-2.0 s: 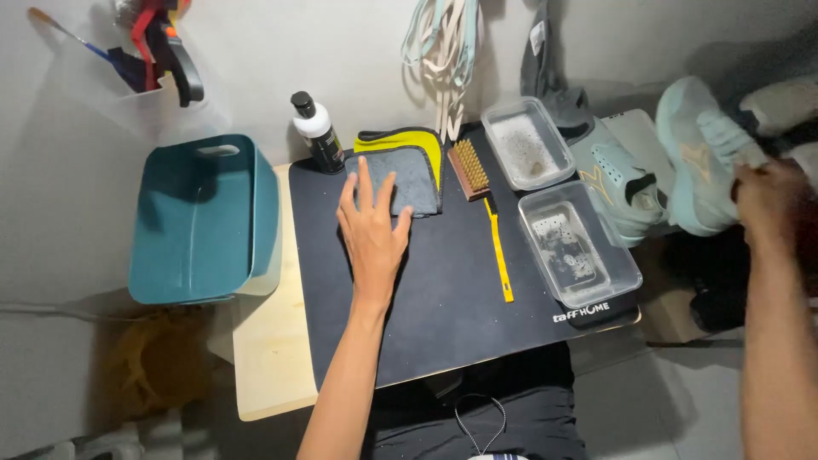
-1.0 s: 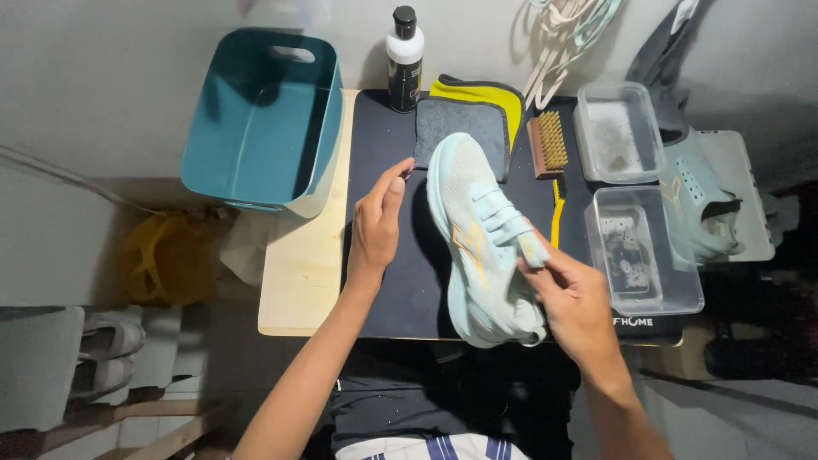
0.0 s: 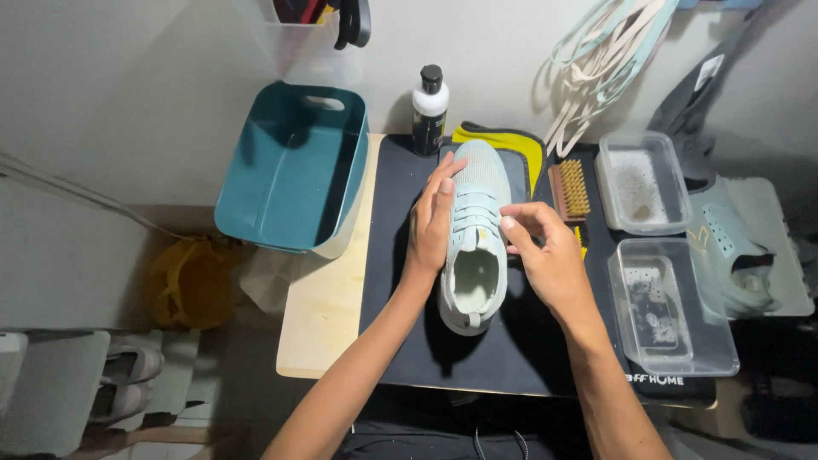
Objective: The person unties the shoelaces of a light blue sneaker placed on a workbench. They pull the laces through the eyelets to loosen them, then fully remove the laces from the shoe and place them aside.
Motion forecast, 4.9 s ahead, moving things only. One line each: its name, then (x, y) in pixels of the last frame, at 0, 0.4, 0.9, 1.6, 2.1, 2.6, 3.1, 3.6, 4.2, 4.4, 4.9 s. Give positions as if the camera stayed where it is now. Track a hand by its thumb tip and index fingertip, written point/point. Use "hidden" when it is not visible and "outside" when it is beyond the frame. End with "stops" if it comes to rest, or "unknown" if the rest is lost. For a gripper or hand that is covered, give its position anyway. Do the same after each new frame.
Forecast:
light blue sneaker: (476, 236) (469, 232) (471, 225) (478, 224) stops
left hand: (447, 183)/(465, 165) (432, 165)/(459, 167) (457, 254)/(459, 194) (434, 194)/(443, 199) (461, 215)/(461, 205) (466, 213)/(463, 214) (467, 205)/(461, 209) (467, 204)/(466, 206) (468, 216)/(459, 209) (468, 202)/(462, 209) (472, 200)/(466, 196)
right hand: (502, 222)/(502, 210) (464, 191)/(467, 184) (475, 253)/(466, 205) (485, 208)/(485, 194) (501, 222)/(495, 217) (489, 212)/(483, 206) (481, 213)/(484, 196) (474, 215)/(474, 193) (482, 201)/(478, 183) (478, 207)/(476, 186) (458, 224)/(462, 217)

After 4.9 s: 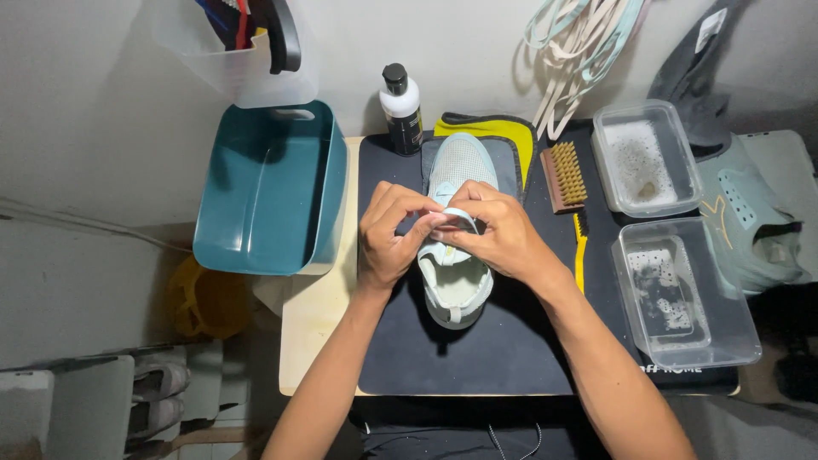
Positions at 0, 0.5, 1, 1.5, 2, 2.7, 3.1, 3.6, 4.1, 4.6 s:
light blue shoelace: (455, 213) (479, 191) (470, 209) (485, 197) (480, 187) (482, 195) (506, 198) (496, 223) (486, 215) (494, 207)
left hand: (444, 213)/(439, 207) (445, 221)/(445, 213) (438, 208)/(438, 208) (422, 198)/(432, 195) (436, 206)/(432, 207) (430, 202)/(437, 204) (437, 205)/(435, 209) (421, 195)/(437, 196) (443, 218)/(443, 211) (431, 267)/(452, 210)
right hand: (437, 234)/(441, 226) (472, 191)/(472, 190) (442, 221)/(439, 203) (456, 193)/(448, 196) (442, 215)/(448, 200) (456, 197)/(453, 202) (449, 205)/(451, 198) (445, 210)/(439, 215) (478, 175)/(473, 179) (502, 172)/(512, 140)

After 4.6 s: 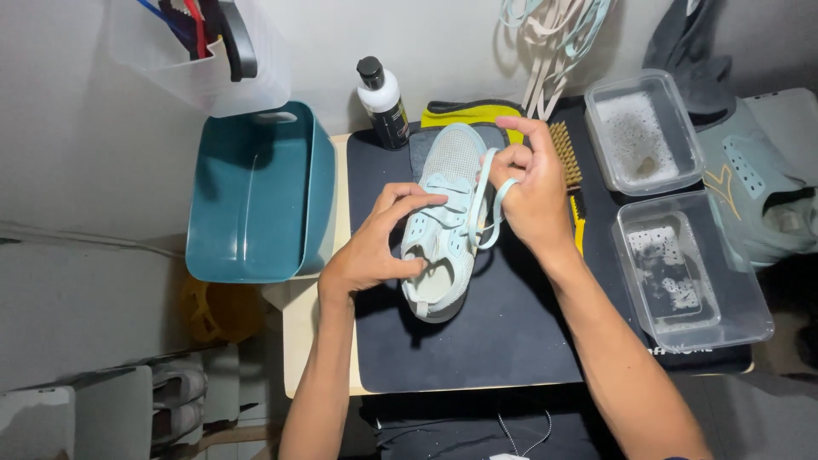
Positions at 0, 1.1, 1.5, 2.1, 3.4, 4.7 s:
light blue shoelace: (483, 198) (434, 165) (434, 165) (434, 165) (424, 203) (439, 203)
left hand: (424, 263)/(441, 203) (420, 208)/(427, 186) (428, 203)/(434, 187) (435, 217)/(440, 191) (417, 205)/(417, 195) (423, 207)/(419, 176)
right hand: (489, 161)/(498, 126) (450, 232)/(443, 148) (471, 214)/(461, 186) (470, 251)/(459, 252) (447, 240)/(429, 204) (454, 182)/(450, 182)

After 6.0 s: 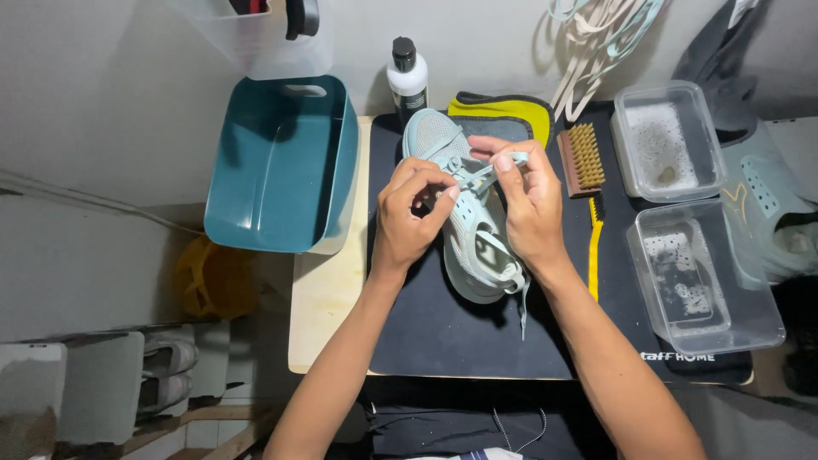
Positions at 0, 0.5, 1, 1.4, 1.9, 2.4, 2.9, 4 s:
light blue sneaker: (465, 208) (459, 208) (467, 210) (467, 208) (455, 214) (457, 212) (462, 221) (449, 219)
light blue shoelace: (483, 179) (464, 195) (498, 190) (507, 171) (495, 180) (532, 169) (539, 168) (555, 174)
left hand: (455, 188)/(458, 185) (442, 189)/(449, 188) (459, 195)/(459, 189) (454, 186)/(456, 185) (445, 177)/(451, 169) (444, 200)/(446, 192) (443, 202)/(442, 200) (415, 170)/(431, 178)
right hand: (499, 156)/(491, 165) (441, 220)/(442, 197) (489, 174)/(482, 175) (466, 197)/(477, 150) (448, 201)/(449, 194) (491, 158)/(495, 159) (503, 168)/(501, 160) (542, 145)/(537, 149)

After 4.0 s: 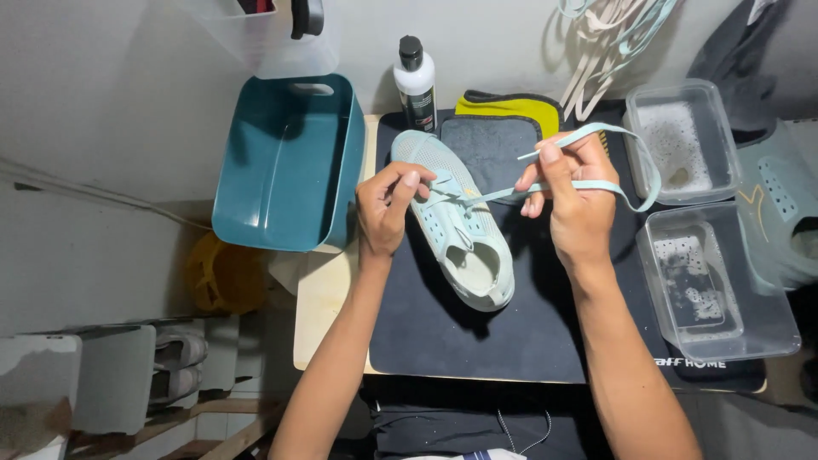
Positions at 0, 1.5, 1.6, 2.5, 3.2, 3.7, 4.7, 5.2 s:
light blue shoelace: (562, 175) (424, 226) (425, 219) (441, 223) (430, 285) (433, 295) (427, 317) (429, 317)
left hand: (420, 170)/(437, 179) (342, 215)/(373, 234) (350, 204)/(370, 227) (476, 219)/(465, 196) (479, 210)/(468, 207) (493, 210)/(479, 209) (485, 208)/(470, 220) (487, 210)/(472, 221)
right hand: (549, 146)/(544, 149) (471, 222)/(467, 211) (474, 216)/(472, 206) (480, 234)/(495, 221) (474, 253)/(474, 228) (480, 268)/(494, 259) (488, 225)/(499, 224) (489, 220)/(496, 221)

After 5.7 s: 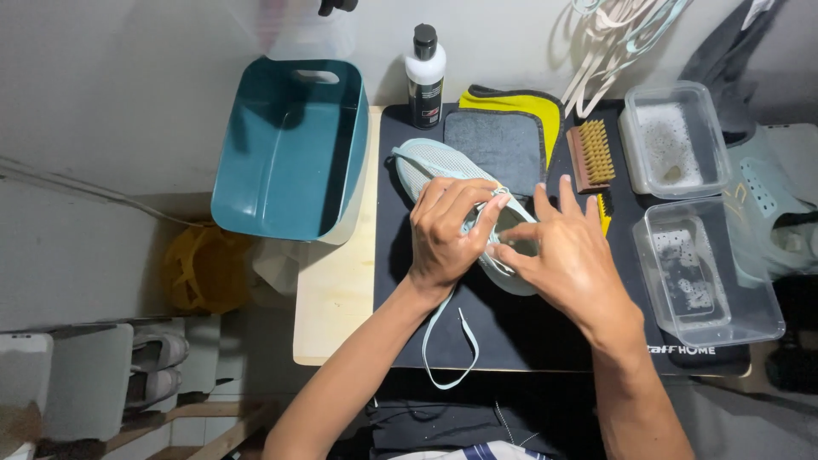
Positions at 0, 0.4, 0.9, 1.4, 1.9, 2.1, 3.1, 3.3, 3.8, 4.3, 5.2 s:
light blue shoelace: (444, 304) (445, 303) (476, 226) (462, 236) (468, 219) (471, 221) (479, 242) (488, 245) (479, 243) (487, 252) (472, 260)
left hand: (505, 197)/(490, 207) (504, 195)/(489, 207) (512, 214)/(487, 210) (438, 151)/(447, 153) (419, 163)/(423, 158) (417, 176)/(422, 169) (481, 180)/(470, 191) (478, 183)/(487, 178) (478, 185)/(493, 187) (478, 179)/(495, 185) (481, 179)/(494, 179)
right hand: (493, 249)/(509, 250) (492, 233)/(489, 231) (513, 242)/(514, 246) (513, 241)/(519, 257) (524, 236)/(541, 263) (518, 242)/(530, 267) (523, 287)/(512, 280) (523, 285)/(527, 292) (515, 261)/(501, 250) (547, 297)/(557, 337) (492, 263)/(485, 260)

